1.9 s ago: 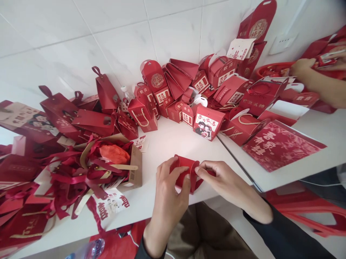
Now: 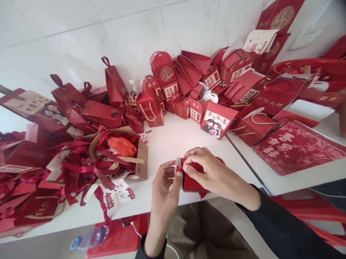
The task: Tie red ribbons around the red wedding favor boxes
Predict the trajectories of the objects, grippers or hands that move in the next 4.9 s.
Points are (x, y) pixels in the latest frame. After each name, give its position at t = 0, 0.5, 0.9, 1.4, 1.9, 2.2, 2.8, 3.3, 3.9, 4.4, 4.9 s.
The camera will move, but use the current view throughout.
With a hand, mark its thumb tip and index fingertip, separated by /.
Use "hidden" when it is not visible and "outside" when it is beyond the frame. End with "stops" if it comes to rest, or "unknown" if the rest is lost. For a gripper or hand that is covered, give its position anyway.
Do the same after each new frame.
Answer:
small plain red favor box: (193, 178) (193, 178) (193, 178) (194, 177) (196, 175) (196, 172) (194, 177) (193, 172) (207, 182) (208, 175) (209, 175)
red satin ribbon: (184, 167) (183, 168) (183, 168) (177, 174) (177, 172) (177, 163) (199, 171) (210, 165) (182, 149) (214, 170) (204, 165)
left hand: (181, 169)/(176, 163) (181, 171)/(177, 163) (182, 171)/(178, 163) (172, 167)/(174, 173) (159, 180)/(160, 183) (175, 170)/(179, 165) (157, 156)/(160, 159) (171, 159)/(174, 160) (197, 155)/(203, 168) (197, 163)/(200, 163) (196, 161)/(197, 160)
right hand: (185, 165)/(185, 168) (186, 166)/(187, 170) (185, 167)/(189, 173) (184, 168)/(184, 167) (214, 168)/(208, 155) (217, 167)/(215, 169) (218, 169)/(219, 170) (225, 165)/(224, 168) (195, 159)/(183, 143) (210, 150)/(203, 157) (205, 152)/(206, 157)

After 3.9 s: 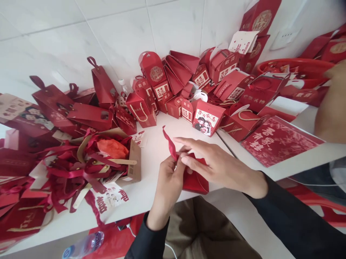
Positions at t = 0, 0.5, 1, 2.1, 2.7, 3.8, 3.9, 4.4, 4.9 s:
small plain red favor box: (195, 178) (197, 172) (198, 172) (195, 171) (191, 164) (193, 177) (192, 176) (194, 178) (195, 180)
red satin ribbon: (172, 148) (204, 167) (195, 163) (195, 159) (192, 160) (194, 173) (193, 172) (190, 165) (191, 166)
left hand: (187, 154)/(193, 166) (188, 161)/(190, 161) (187, 160)/(188, 158) (172, 168)/(177, 168) (161, 163)/(164, 165) (168, 166)/(168, 179) (167, 162)/(173, 171) (183, 160)/(189, 154) (187, 166)/(195, 162)
right hand: (184, 157)/(172, 142) (199, 148)/(193, 155) (195, 150)/(196, 155) (218, 151)/(222, 157) (216, 153)/(218, 157) (213, 163)/(214, 166) (210, 167)/(214, 170) (198, 161)/(196, 163) (194, 158)/(188, 159)

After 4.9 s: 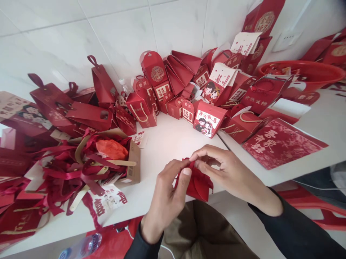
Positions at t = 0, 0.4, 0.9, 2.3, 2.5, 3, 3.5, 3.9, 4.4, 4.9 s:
red satin ribbon: (192, 168) (190, 168) (189, 166) (196, 167) (195, 169) (193, 171) (198, 171) (198, 179) (198, 177) (196, 179)
left hand: (189, 168)/(197, 164) (177, 173)/(177, 153) (184, 161)/(191, 172) (192, 160)/(197, 178) (195, 167)/(196, 171) (186, 175)/(194, 166) (187, 178)/(195, 174) (180, 190)/(183, 189) (178, 181)/(180, 184) (178, 180)/(181, 184)
right hand: (196, 160)/(189, 161) (196, 160)/(191, 161) (204, 157)/(200, 161) (199, 163)/(197, 164) (199, 172)/(196, 172) (197, 168)/(191, 165) (203, 166)/(200, 170) (215, 167)/(215, 171) (211, 179)/(206, 175) (211, 197)/(210, 200)

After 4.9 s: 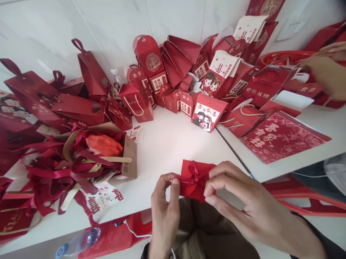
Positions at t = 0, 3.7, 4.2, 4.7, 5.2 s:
red floral gift bag: (283, 137) (283, 137) (271, 139) (222, 130) (234, 126)
right hand: (210, 195)/(210, 198) (253, 119)/(253, 114) (294, 136)/(295, 133) (238, 121)/(237, 113) (242, 122)/(260, 110)

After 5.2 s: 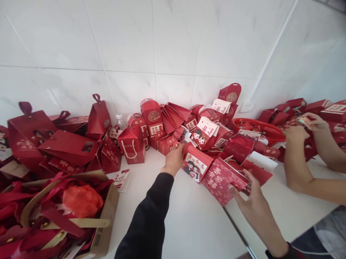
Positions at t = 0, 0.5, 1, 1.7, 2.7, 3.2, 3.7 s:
red floral gift bag: (224, 181) (221, 180) (191, 155) (187, 144) stops
red favor box with cord handles: (177, 150) (164, 168) (144, 189) (143, 191) (147, 191) stops
red favor box with couple picture: (196, 164) (196, 164) (196, 164) (179, 167) (179, 164) stops
left hand: (181, 155)/(183, 143) (158, 174)/(161, 173) (140, 205)/(140, 193) (137, 216)/(128, 203) unknown
right hand: (231, 181)/(243, 169) (227, 181)/(229, 168) (201, 158)/(202, 149) (182, 175)/(186, 164) (176, 207)/(177, 198) (130, 215)/(125, 210) (110, 190)/(108, 191)

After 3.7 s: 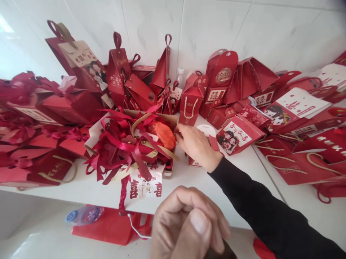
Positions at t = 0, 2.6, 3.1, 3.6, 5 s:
red satin ribbon: hidden hidden (267, 256) outside (306, 252)

